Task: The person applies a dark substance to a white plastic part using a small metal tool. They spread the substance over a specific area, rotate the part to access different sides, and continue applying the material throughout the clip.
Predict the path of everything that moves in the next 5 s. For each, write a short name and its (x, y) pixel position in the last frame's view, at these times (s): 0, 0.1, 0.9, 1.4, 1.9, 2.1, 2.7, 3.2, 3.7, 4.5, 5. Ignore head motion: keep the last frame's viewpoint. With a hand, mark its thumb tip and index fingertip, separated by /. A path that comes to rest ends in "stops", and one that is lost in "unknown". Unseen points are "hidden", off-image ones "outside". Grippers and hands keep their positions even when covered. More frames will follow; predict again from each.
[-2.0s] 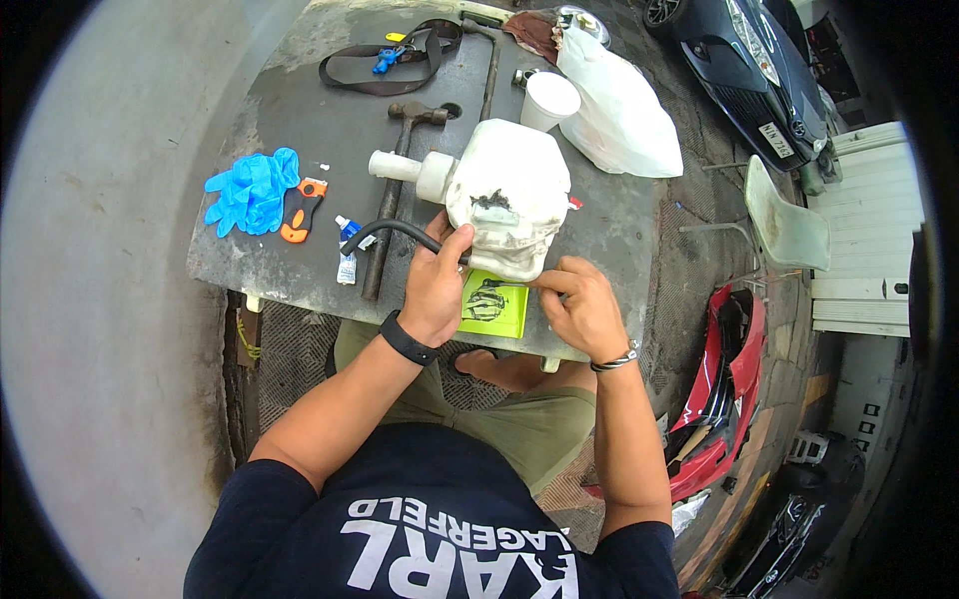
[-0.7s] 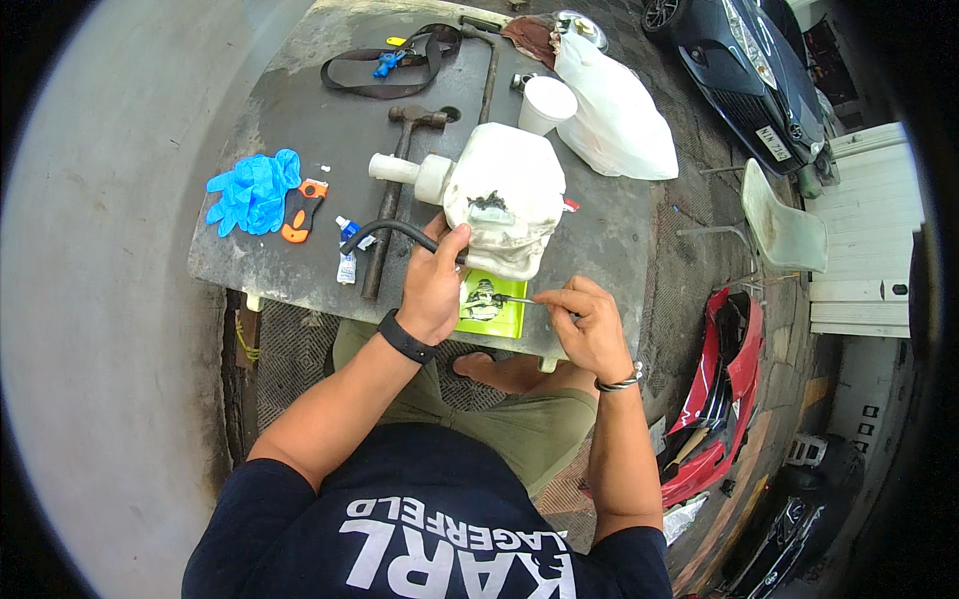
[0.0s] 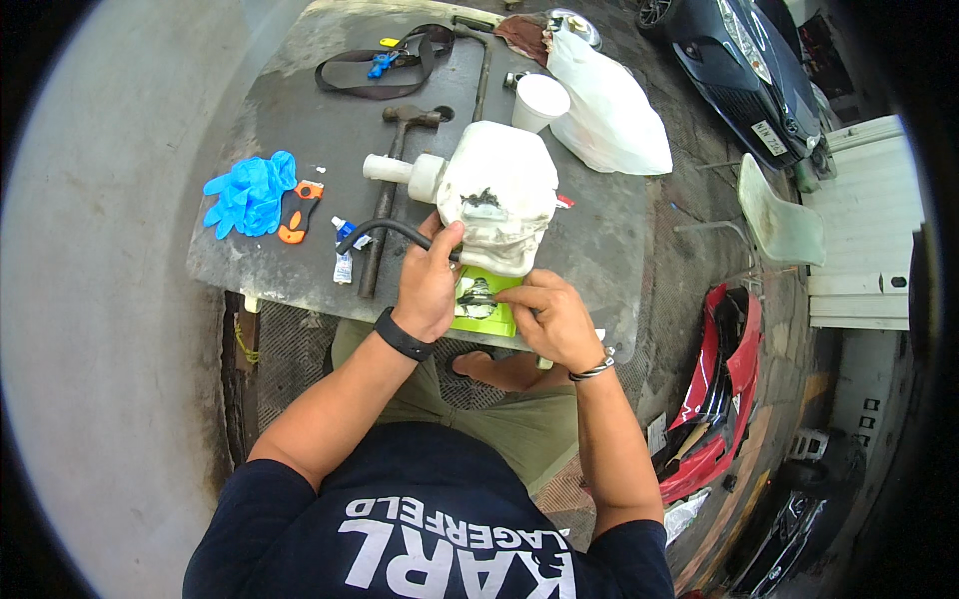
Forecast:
white plastic reservoir tank with black hose: (496, 193) (493, 192) (497, 193) (510, 190) (572, 253) (576, 262) (584, 266) (563, 273) (567, 269) (567, 267) (568, 276)
small metal applicator tool: (482, 298) (486, 300) (492, 303) (573, 344) (597, 335) (597, 337) (608, 349) (598, 355) (584, 344) stops
left hand: (455, 223)/(466, 204) (455, 224)/(467, 204) (456, 224)/(466, 202) (461, 228)/(473, 205) (524, 331)/(496, 251) (529, 338)/(503, 259) (524, 346)/(501, 267) (513, 362)/(495, 289) (519, 356)/(499, 286) stops
right hand: (523, 306)/(507, 298) (527, 307)/(511, 300) (529, 311)/(513, 302) (595, 356)/(587, 344) (612, 364)/(612, 343) (613, 366)/(613, 342) (620, 380)/(624, 358) (613, 392)/(619, 373) (596, 387)/(608, 363) (599, 390)/(607, 370) (609, 385)/(613, 364)

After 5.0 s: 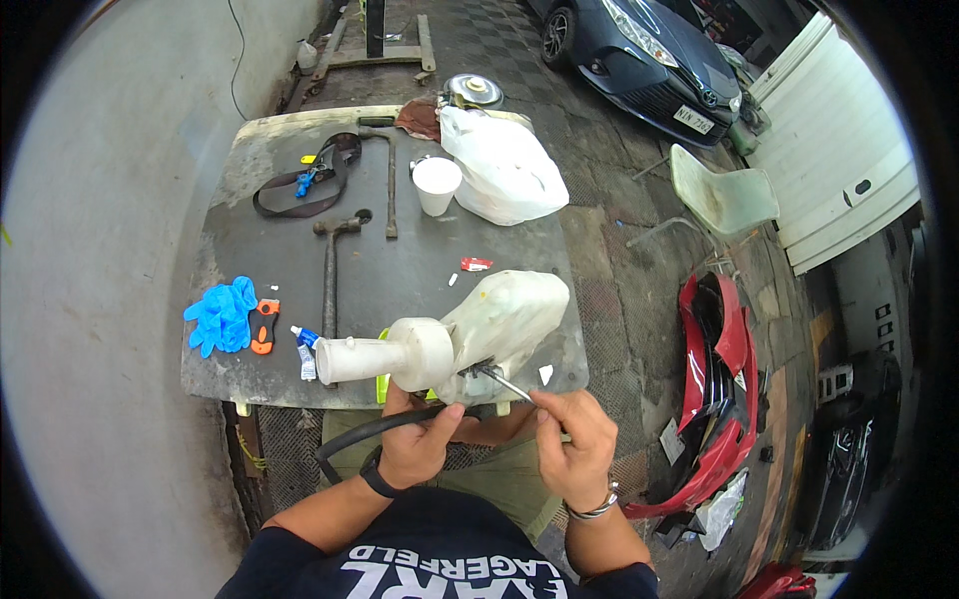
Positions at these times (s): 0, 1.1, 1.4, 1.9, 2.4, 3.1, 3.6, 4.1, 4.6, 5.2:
white plastic reservoir tank with black hose: (482, 331) (496, 334) (495, 335) (495, 339) (499, 340) (499, 343) (476, 352) (496, 359) (500, 352) (528, 341)
small metal applicator tool: (512, 388) (522, 383) (527, 388) (535, 397) (520, 390) (527, 396) (523, 419) (516, 415) (523, 412) (559, 397)
left hand: (458, 409)/(423, 350) (455, 405)/(427, 341) (450, 403)/(430, 344) (441, 407)/(436, 353) (449, 404)/(439, 346) (447, 392)/(446, 345) (419, 393)/(432, 337) (436, 402)/(437, 331) (445, 397)/(447, 329) (477, 394)/(463, 329)
right hand: (546, 413)/(540, 394) (563, 405)/(552, 385) (566, 416)/(559, 394) (570, 419)/(560, 399) (561, 417)/(549, 394) (571, 423)/(556, 402) (556, 449)/(552, 426) (544, 452)/(543, 426) (555, 448)/(550, 421) (586, 424)/(583, 409)

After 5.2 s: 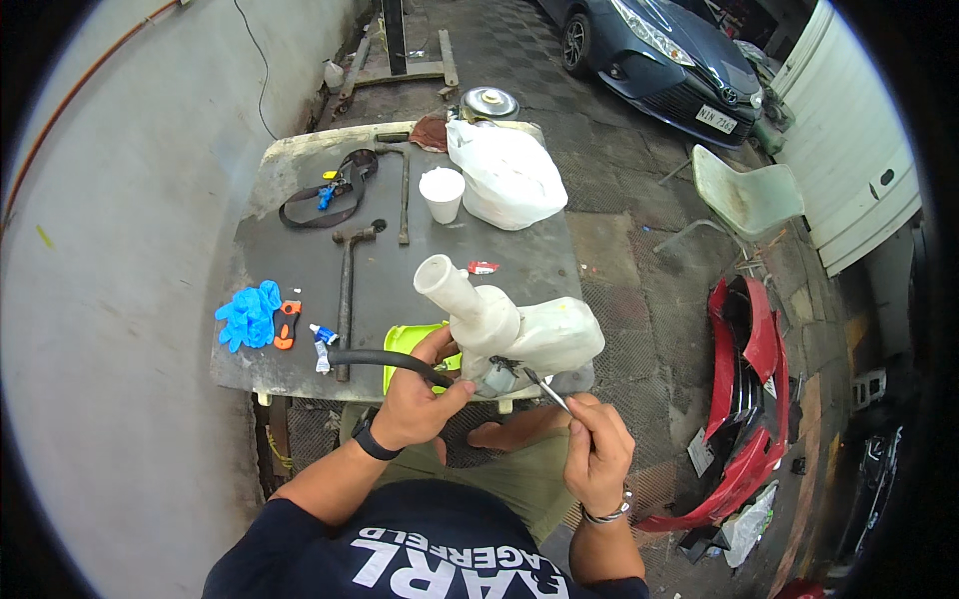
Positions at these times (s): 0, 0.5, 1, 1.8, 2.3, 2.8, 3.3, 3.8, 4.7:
white plastic reservoir tank with black hose: (521, 337) (530, 340) (525, 332) (457, 330) (476, 337) (493, 329) (455, 285) (441, 282) (435, 281)
small metal applicator tool: (550, 392) (557, 392) (540, 391) (499, 412) (503, 399) (509, 387) (570, 406) (572, 388) (560, 366)
left hand: (470, 386)/(459, 325) (473, 382)/(470, 327) (458, 371)/(460, 322) (408, 355)/(430, 301) (422, 362)/(437, 300) (437, 354)/(450, 304) (400, 311)/(435, 292) (386, 308)/(435, 298) (383, 307)/(436, 301)
right hand: (578, 421)/(573, 405) (581, 419)/(578, 403) (568, 418)/(563, 400) (526, 451)/(528, 425) (523, 443)/(529, 413) (535, 433)/(531, 407) (591, 434)/(587, 416) (590, 418)/(578, 392) (578, 389)/(570, 373)

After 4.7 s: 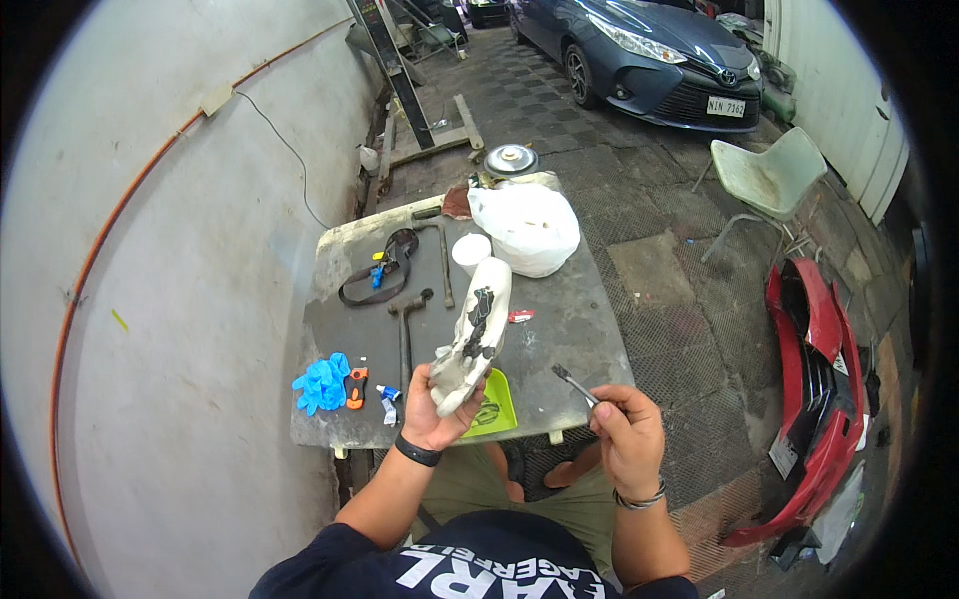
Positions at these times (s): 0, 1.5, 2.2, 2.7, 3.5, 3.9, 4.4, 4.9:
white plastic reservoir tank with black hose: (470, 334) (406, 314) (479, 327) (480, 331) (484, 332) (491, 337) stops
small metal applicator tool: (580, 388) (534, 363) (508, 418) (503, 410) (508, 412) (497, 423) (516, 413) (499, 426)
left hand: (430, 362)/(474, 351) (395, 355)/(435, 337) (445, 360)/(461, 353) (449, 361)/(466, 352) (454, 364)/(470, 350) (460, 370)/(473, 352) stops
right hand: (598, 405)/(591, 393) (556, 389)/(553, 376) (527, 445)/(522, 421) (521, 443)/(512, 415) (531, 438)/(519, 415) (529, 444)/(512, 424) (538, 444)/(528, 419) (529, 448)/(514, 430)

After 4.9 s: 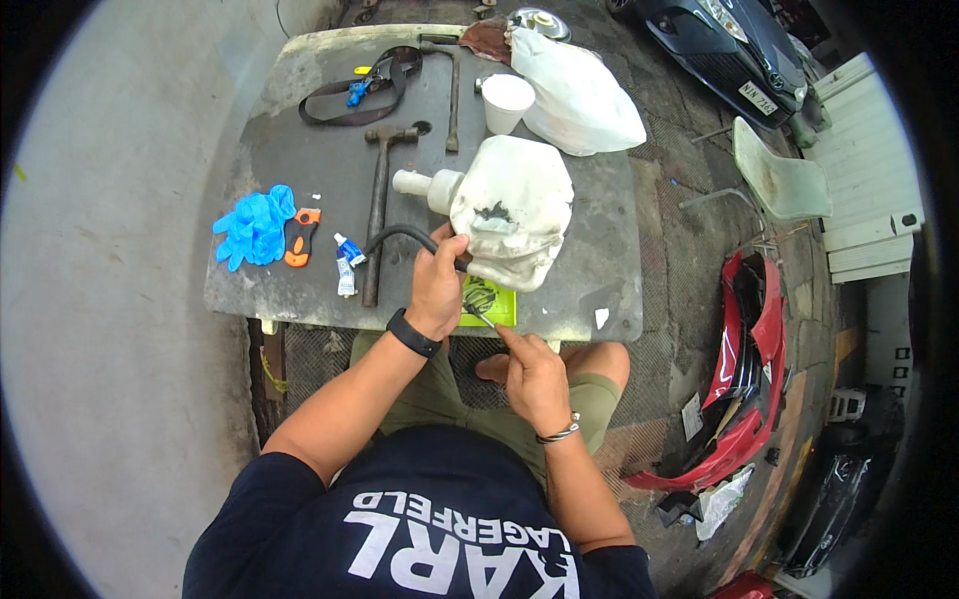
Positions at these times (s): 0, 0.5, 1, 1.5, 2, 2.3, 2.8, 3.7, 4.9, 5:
white plastic reservoir tank with black hose: (508, 207) (508, 208) (508, 208) (492, 186) (494, 186) (506, 196) (519, 204) (526, 208) (534, 216) (534, 216)
small metal applicator tool: (485, 319) (485, 317) (492, 345) (624, 306) (596, 286) (573, 272) (576, 262) (569, 266) (571, 278) (571, 275)
left hand: (460, 237)/(478, 219) (459, 238)/(474, 219) (455, 236)/(473, 221) (422, 216)/(476, 203) (435, 227)/(508, 233) (449, 233)/(519, 248) (465, 243)/(534, 254) (470, 240)/(541, 264) (478, 250)/(534, 254) (474, 247)/(532, 254)
right hand: (518, 355)/(504, 328) (521, 349)/(506, 323) (521, 363)/(504, 345) (630, 344)/(620, 312) (609, 331)/(605, 292) (590, 314)/(592, 281) (585, 299)/(603, 279) (577, 308)/(584, 283) (566, 309)/(579, 293) (565, 308)/(578, 295)

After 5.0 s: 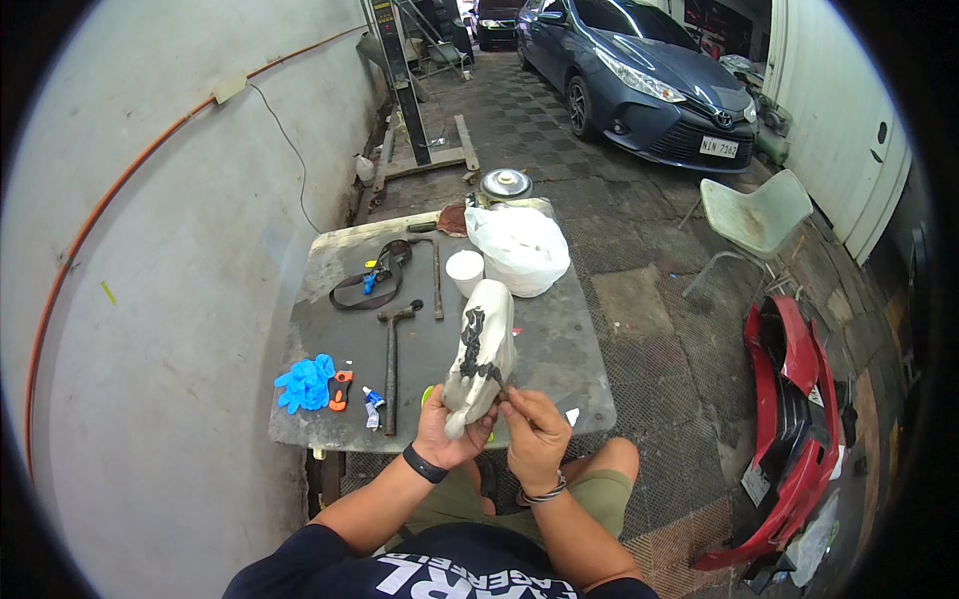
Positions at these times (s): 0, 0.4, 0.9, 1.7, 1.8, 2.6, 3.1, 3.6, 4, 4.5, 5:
white plastic reservoir tank with black hose: (481, 352) (469, 346) (484, 352) (487, 352) (486, 352) (488, 357) (504, 369) (512, 372) (514, 371) (503, 368) (502, 364)
small metal applicator tool: (501, 383) (542, 392) (502, 381) (512, 374) (513, 375) (567, 389) (566, 399) (578, 402) (579, 400) (617, 381) (566, 386)
right hand: (504, 407)/(506, 395) (542, 408)/(539, 393) (522, 402)/(509, 388) (520, 399)/(515, 387) (519, 400)/(515, 387) (580, 405)/(570, 397) (594, 409)/(583, 401) (611, 409)/(603, 401) (619, 408)/(610, 398) (635, 393)/(631, 383) (583, 400)/(575, 396)

